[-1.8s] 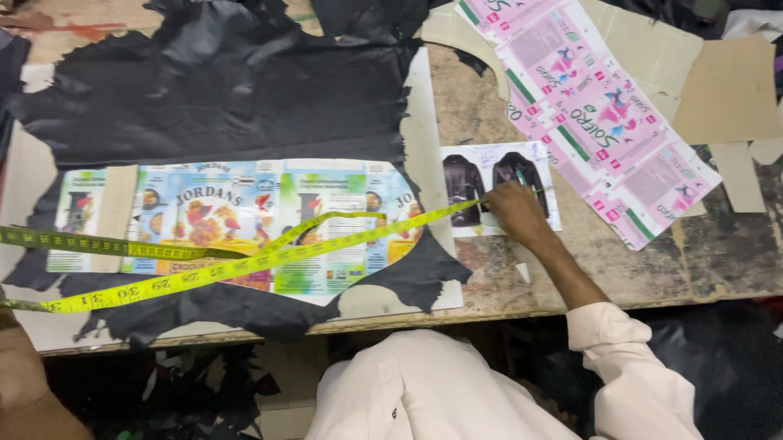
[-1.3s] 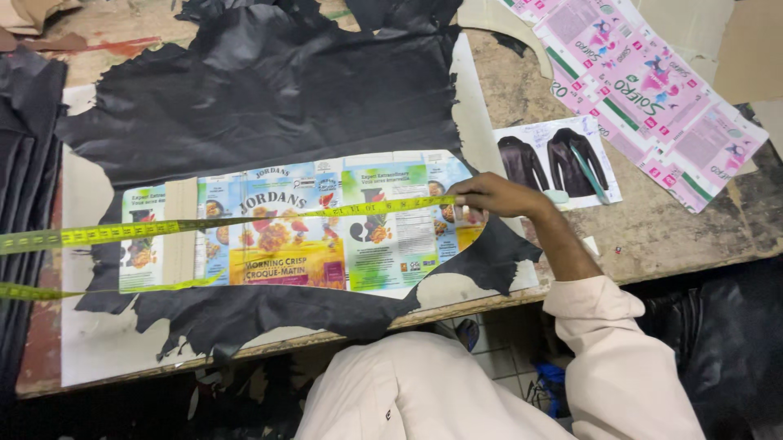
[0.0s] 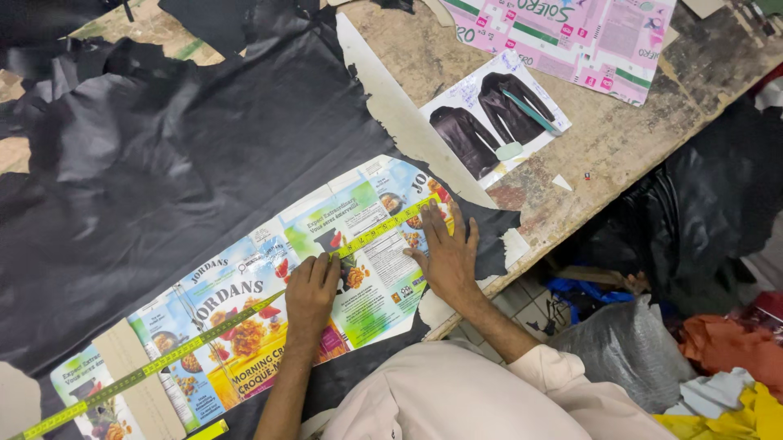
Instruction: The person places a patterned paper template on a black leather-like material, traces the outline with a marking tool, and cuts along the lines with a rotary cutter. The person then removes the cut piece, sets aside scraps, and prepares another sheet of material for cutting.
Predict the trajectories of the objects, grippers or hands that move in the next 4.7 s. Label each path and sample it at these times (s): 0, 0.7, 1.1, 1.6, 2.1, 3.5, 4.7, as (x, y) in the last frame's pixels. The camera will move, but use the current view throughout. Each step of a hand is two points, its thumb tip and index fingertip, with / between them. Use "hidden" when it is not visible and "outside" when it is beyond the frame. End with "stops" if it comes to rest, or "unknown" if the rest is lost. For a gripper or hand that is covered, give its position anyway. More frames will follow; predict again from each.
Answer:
yellow measuring tape: (226, 326) (223, 324) (221, 323) (220, 325) (244, 295) (218, 298) (211, 306)
left hand: (331, 276)/(334, 256) (332, 272)/(335, 256) (330, 272)/(336, 258) (329, 273)/(334, 255) (242, 305)/(241, 287) (69, 401)/(58, 400) (60, 406)/(50, 405)
right hand: (407, 252)/(427, 212) (408, 252)/(425, 211) (406, 254)/(423, 212) (411, 254)/(432, 217) (416, 250)/(432, 217) (438, 219)/(439, 187) (432, 226)/(436, 205)

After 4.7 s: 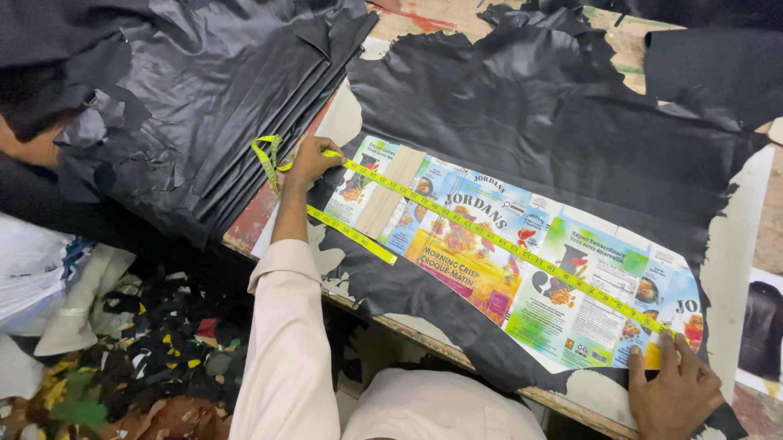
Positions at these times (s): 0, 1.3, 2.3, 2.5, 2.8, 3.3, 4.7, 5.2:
yellow measuring tape: (434, 208) (506, 375) outside outside hidden hidden hidden hidden
Jordans cereal-box pattern template: (520, 251) (520, 251) (512, 262) (511, 260) (524, 268) (539, 265) (519, 245) (521, 246)
black leather hide: (544, 165) (544, 165) (544, 165) (544, 165) (544, 165) (544, 165) (525, 167) (543, 171)
left hand: (349, 160)/(346, 154) (552, 407)/(547, 412) (466, 295)/(445, 257) (466, 294)/(445, 257) (465, 290)/(443, 254) (427, 261)/(420, 243) (303, 186)/(293, 191) (315, 193)/(300, 177)
right hand: (638, 354)/(666, 347) outside/(535, 421) outside outside outside (670, 359)/(681, 332) (635, 358)/(670, 320) (632, 358)/(667, 320)

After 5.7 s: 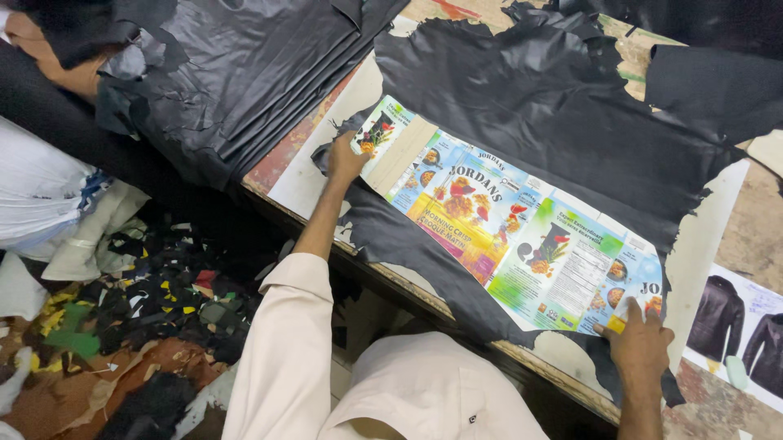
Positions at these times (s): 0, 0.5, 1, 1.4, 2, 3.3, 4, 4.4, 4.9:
Jordans cereal-box pattern template: (511, 222) (530, 210) (516, 214) (518, 196) (511, 188) (532, 204) (514, 206) (464, 199) (466, 196)
black leather hide: (538, 153) (538, 153) (538, 153) (538, 153) (515, 141) (538, 160) (514, 146) (524, 147) (517, 143)
left hand: (378, 148)/(360, 122) (499, 135)/(513, 81) (377, 125)/(379, 95) (407, 103)/(365, 70) (365, 263)/(344, 233) (366, 138)/(358, 116) (412, 133)/(394, 96) (346, 124)/(349, 95) (539, 281)/(549, 241)
right hand: (595, 330)/(631, 299) (596, 330)/(630, 300) (595, 329)/(632, 301) (601, 310)/(640, 295) (415, 237)/(417, 192) (621, 309)/(665, 299) (673, 332)/(688, 315) (677, 345)/(696, 342) (672, 293)/(692, 305)

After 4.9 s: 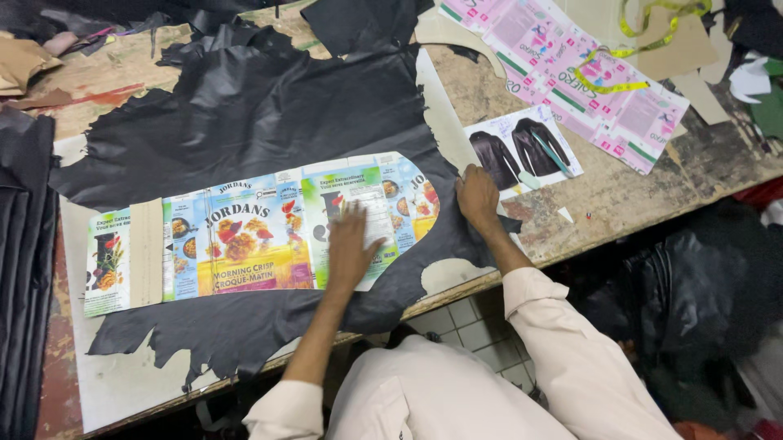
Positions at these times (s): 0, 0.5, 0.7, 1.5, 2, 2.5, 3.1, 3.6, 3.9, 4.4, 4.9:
Jordans cereal-box pattern template: (275, 232) (275, 233) (276, 234) (277, 235) (277, 235) (277, 235) (275, 236) (276, 238) (277, 240) (317, 231) (316, 236)
black leather hide: (263, 165) (269, 159) (272, 157) (291, 157) (279, 148) (279, 141) (283, 160) stops
left hand: (382, 240)/(360, 208) (467, 238)/(437, 190) (469, 238)/(437, 188) (514, 237)/(499, 203) (481, 221)/(460, 173) (476, 213)/(455, 171) (280, 287)/(251, 278) (266, 279)/(219, 276) (271, 280)/(220, 278) (196, 304)/(139, 320) (167, 304)/(117, 305)
right hand: (451, 170)/(466, 166) (443, 149)/(451, 154) (444, 152)/(452, 156) (421, 131)/(437, 120) (421, 121)/(430, 119) (426, 125)/(431, 117) (466, 163)/(477, 135) (413, 208)/(425, 172) (420, 221)/(425, 168) (453, 213)/(442, 171) (451, 214)/(450, 174)

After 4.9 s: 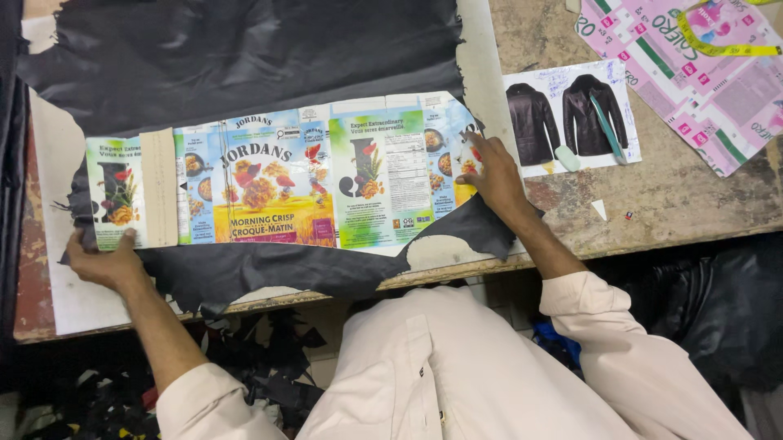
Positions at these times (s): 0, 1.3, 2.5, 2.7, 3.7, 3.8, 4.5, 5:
Jordans cereal-box pattern template: (300, 180) (296, 188) (324, 163) (321, 158) (336, 147) (338, 149) (339, 147) (319, 170)
black leather hide: (257, 92) (257, 92) (257, 92) (257, 92) (268, 78) (268, 77) (269, 74) (268, 88)
left hand: (132, 227)/(76, 221) (132, 235)/(108, 234) (104, 231)/(95, 228) (102, 225)/(91, 217) (98, 224)/(86, 224) (99, 227)/(88, 228) (102, 232)/(91, 233) (105, 237)/(87, 223)
right hand: (457, 183)/(468, 134) (457, 192)/(465, 167) (459, 184)/(474, 156) (460, 183)/(474, 154) (457, 183)/(472, 152) (457, 183)/(472, 152) (458, 181)/(474, 150) (459, 186)/(473, 161)

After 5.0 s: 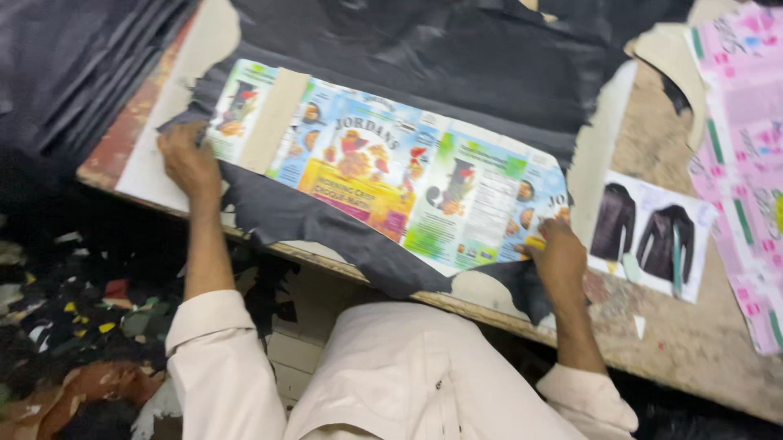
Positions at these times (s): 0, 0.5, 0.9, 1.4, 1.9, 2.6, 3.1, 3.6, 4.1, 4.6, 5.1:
teal-handled cutting knife: (677, 263) (677, 263) (677, 263) (677, 263) (677, 263) (675, 258) (723, 237) (334, 163) (222, 148) (232, 148) (351, 196)
left hand: (207, 135)/(202, 116) (255, 161)/(227, 143) (260, 160)/(232, 142) (273, 166)/(235, 140) (275, 166)/(237, 140) (278, 167)/(237, 140) (241, 145)/(232, 130) (233, 175)/(214, 116) (220, 159)/(207, 116) (215, 159)/(211, 118) (212, 155)/(211, 117)
right hand: (519, 248)/(542, 233) (512, 256)/(534, 240) (502, 284)/(528, 261) (497, 287)/(521, 264) (567, 277)/(593, 257) (676, 262)/(683, 261) (694, 236)/(704, 241) (338, 173)/(331, 158) (224, 156)/(212, 146) (239, 157)/(223, 149) (349, 205)/(338, 197)

